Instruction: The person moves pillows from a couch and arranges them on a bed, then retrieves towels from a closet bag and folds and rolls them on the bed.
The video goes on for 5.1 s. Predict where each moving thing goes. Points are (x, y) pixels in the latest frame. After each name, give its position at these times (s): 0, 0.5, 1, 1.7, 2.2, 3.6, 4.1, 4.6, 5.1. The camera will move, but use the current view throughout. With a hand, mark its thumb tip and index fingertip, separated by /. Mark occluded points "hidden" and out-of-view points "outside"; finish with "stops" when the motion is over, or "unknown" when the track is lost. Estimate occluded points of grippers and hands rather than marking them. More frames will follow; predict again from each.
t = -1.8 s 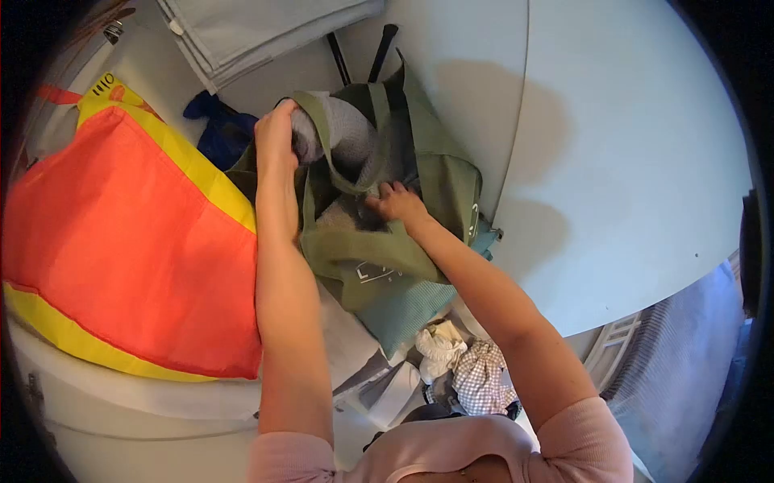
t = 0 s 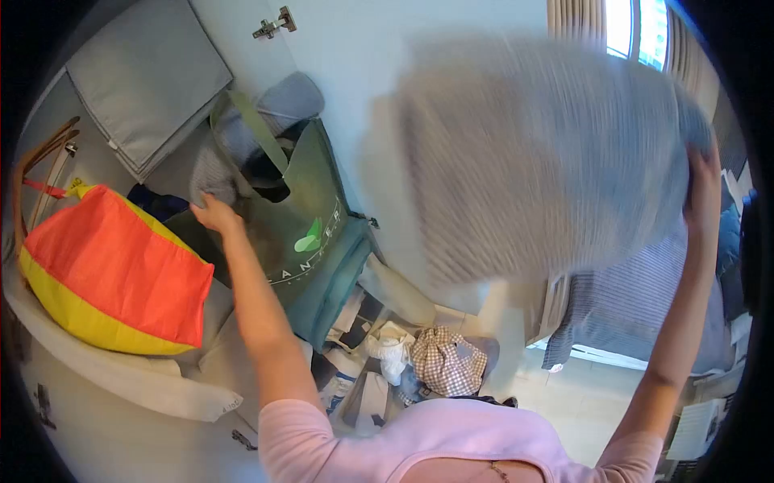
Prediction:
large gray towel with white hem: (242, 135) (500, 166) (674, 246) (657, 278) (653, 284) (655, 300) (657, 305) (679, 283) (721, 216)
folded gray towel: (544, 163) (694, 358) (698, 374) (715, 355) (731, 301) (711, 287) stops
left hand: (202, 190)/(197, 192) (155, 78)/(139, 58) (668, 201)/(663, 187) (643, 269)/(641, 263) (651, 272)/(642, 270) (647, 310)/(638, 305) (646, 306)/(641, 304) (683, 291)/(678, 289) (716, 185)/(710, 177)
right hand: (686, 140)/(688, 122) (716, 358)/(719, 335) (709, 377)/(714, 363) (724, 363)/(727, 356) unknown

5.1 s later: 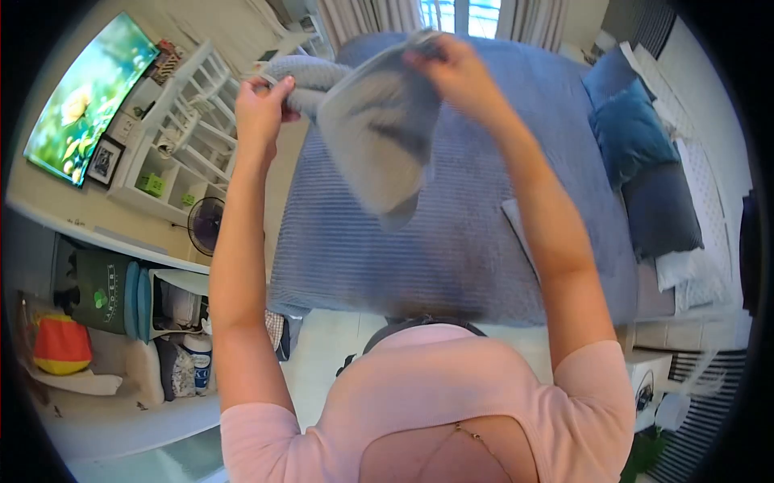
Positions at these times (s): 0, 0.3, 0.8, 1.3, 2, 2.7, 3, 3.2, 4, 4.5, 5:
large gray towel with white hem: (369, 121) (354, 46) (414, 125) (487, 144) (425, 181) (270, 192) (342, 159) (387, 185) (397, 196) (399, 208) (379, 193)
left hand: (290, 81)/(281, 76) (235, 35)/(235, 28) (303, 89)/(285, 82) (378, 142)/(382, 139) (273, 91)/(280, 89) (96, 255)/(113, 239) (170, 131)/(176, 126) (266, 109)/(266, 117) (314, 257)/(313, 260) (312, 289)/(301, 289) (311, 299)/(303, 293)

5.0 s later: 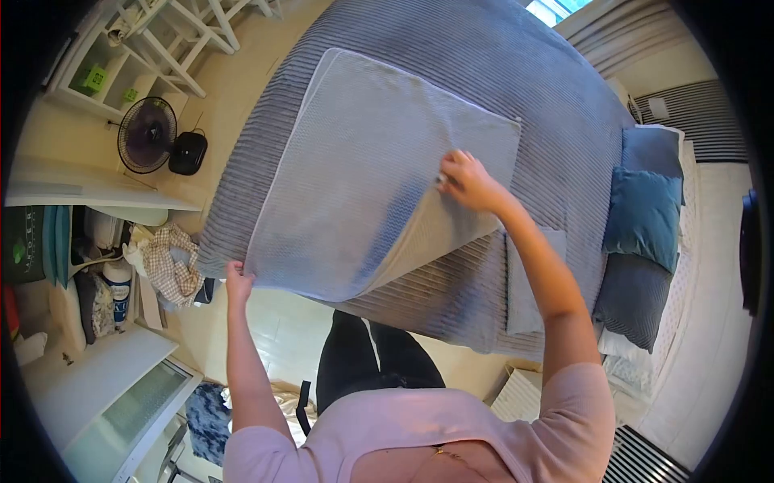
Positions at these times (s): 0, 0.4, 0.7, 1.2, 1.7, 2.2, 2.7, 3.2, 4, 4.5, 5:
large gray towel with white hem: (381, 175) (361, 156) (345, 151) (342, 170) (391, 183) (400, 189) (411, 183) (438, 158) (482, 102) (454, 155) (449, 158)
left hand: (252, 275)/(243, 265) (311, 272)/(302, 262) (310, 264)/(306, 254) (301, 255)/(301, 249) (377, 250)/(380, 241) (439, 221)/(444, 209) (447, 239)/(451, 224) (438, 106)/(460, 125) (426, 103)/(446, 93) (374, 168)/(382, 182) (374, 180)/(380, 189)
right hand: (445, 183)/(441, 171) (379, 134)/(381, 129) (352, 60)/(353, 48) (408, 112)/(405, 97) (463, 213)/(450, 195) (499, 178)/(506, 184) (508, 181)/(498, 178) (484, 133)/(477, 136) (479, 162)/(471, 154) (429, 270)/(420, 257) (482, 214)/(478, 214)

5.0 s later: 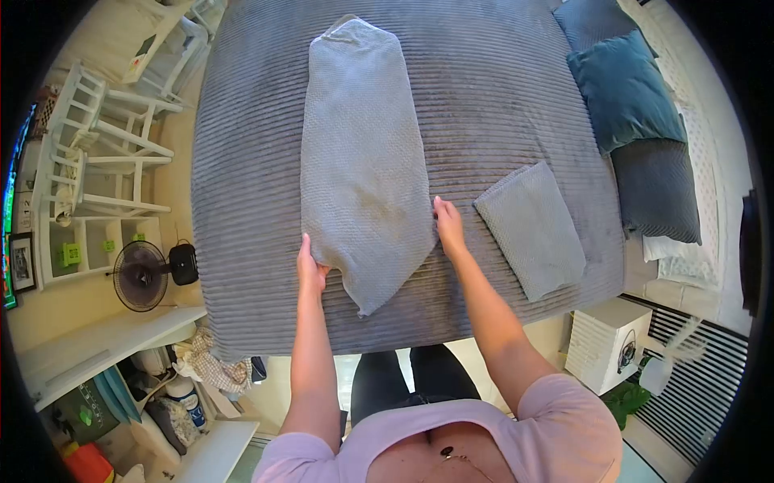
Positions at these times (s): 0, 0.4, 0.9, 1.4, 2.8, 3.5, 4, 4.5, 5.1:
large gray towel with white hem: (365, 167) (367, 163) (365, 160) (364, 166) (365, 178) (365, 176) (362, 157) (361, 143) (358, 136)
left hand: (306, 234)/(321, 234) (321, 249)/(336, 251) (318, 233)/(323, 226) (319, 221)/(313, 226) (347, 271)/(341, 278) (364, 272)/(368, 259) (360, 225)/(355, 218) (358, 212)/(354, 206) (326, 195)/(323, 179)
right hand: (431, 202)/(431, 202) (423, 229)/(413, 233) (427, 221)/(415, 222) (411, 214)/(411, 218) (397, 262)/(407, 271) (390, 262)/(383, 254) (382, 249)/(373, 232) (386, 211)/(379, 199) (385, 207)/(373, 196)

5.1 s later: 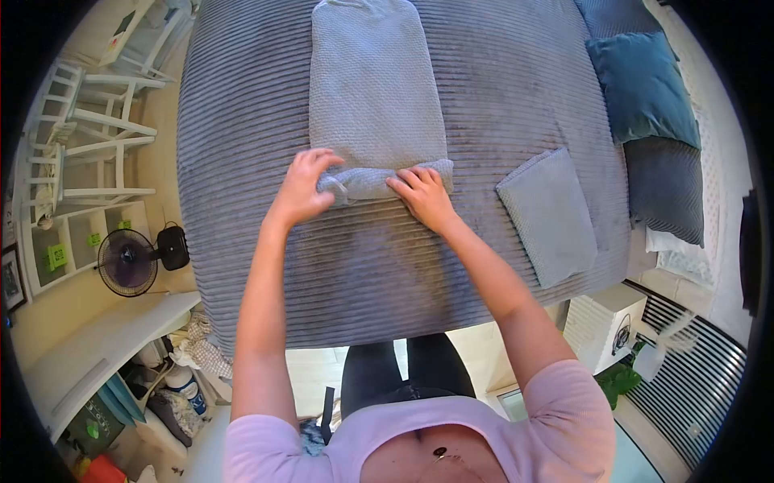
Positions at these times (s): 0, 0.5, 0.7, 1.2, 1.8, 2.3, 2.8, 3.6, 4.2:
large gray towel with white hem: (377, 111) (377, 108) (377, 110) (379, 111) (373, 113) (374, 103) (372, 83) (373, 118) (376, 136)
left hand: (341, 181)/(337, 162) (333, 165)/(328, 159) (321, 167)/(306, 167) (317, 175)/(313, 170) (307, 163)/(300, 161) (352, 192)/(348, 168) (346, 124)/(336, 120) (295, 200)/(298, 197) (320, 198)/(316, 192)
right hand: (404, 191)/(391, 179) (359, 208)/(368, 202) (349, 200)/(356, 200) (374, 205)/(372, 197) (418, 187)/(404, 176) (411, 169)/(407, 157) (401, 148)/(400, 127) (461, 187)/(457, 189) (443, 183)/(433, 177)

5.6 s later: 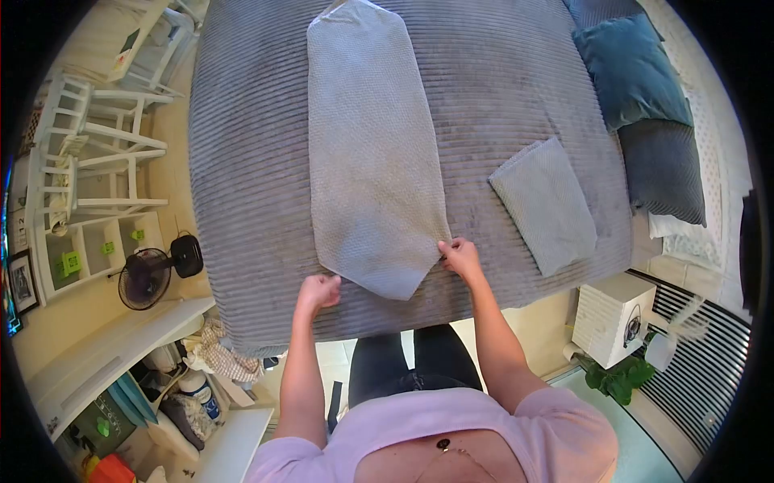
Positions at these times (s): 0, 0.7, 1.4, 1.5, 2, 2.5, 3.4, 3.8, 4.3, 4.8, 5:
large gray towel with white hem: (375, 155) (374, 149) (379, 173) (382, 184) (375, 168) (372, 161) (373, 168) (376, 173) (378, 183) (379, 191) (380, 197)
left hand: (337, 282)/(336, 284) (341, 233)/(323, 219) (340, 283)/(344, 280) (345, 302)/(349, 300) (308, 117)/(319, 125) (299, 70)/(300, 81) (313, 150)/(301, 155) (360, 177)/(349, 157) (324, 226)/(316, 226) (348, 286)/(347, 285) (354, 301)/(350, 295)
right hand: (438, 248)/(445, 246) (425, 241)/(442, 218) (442, 268)/(439, 264) (444, 289)/(440, 284) (420, 92)/(413, 98) (417, 62)/(417, 68) (425, 132)/(438, 126) (396, 175)/(403, 150) (444, 204)/(450, 201) (440, 262)/(438, 261) (436, 285)/(432, 278)

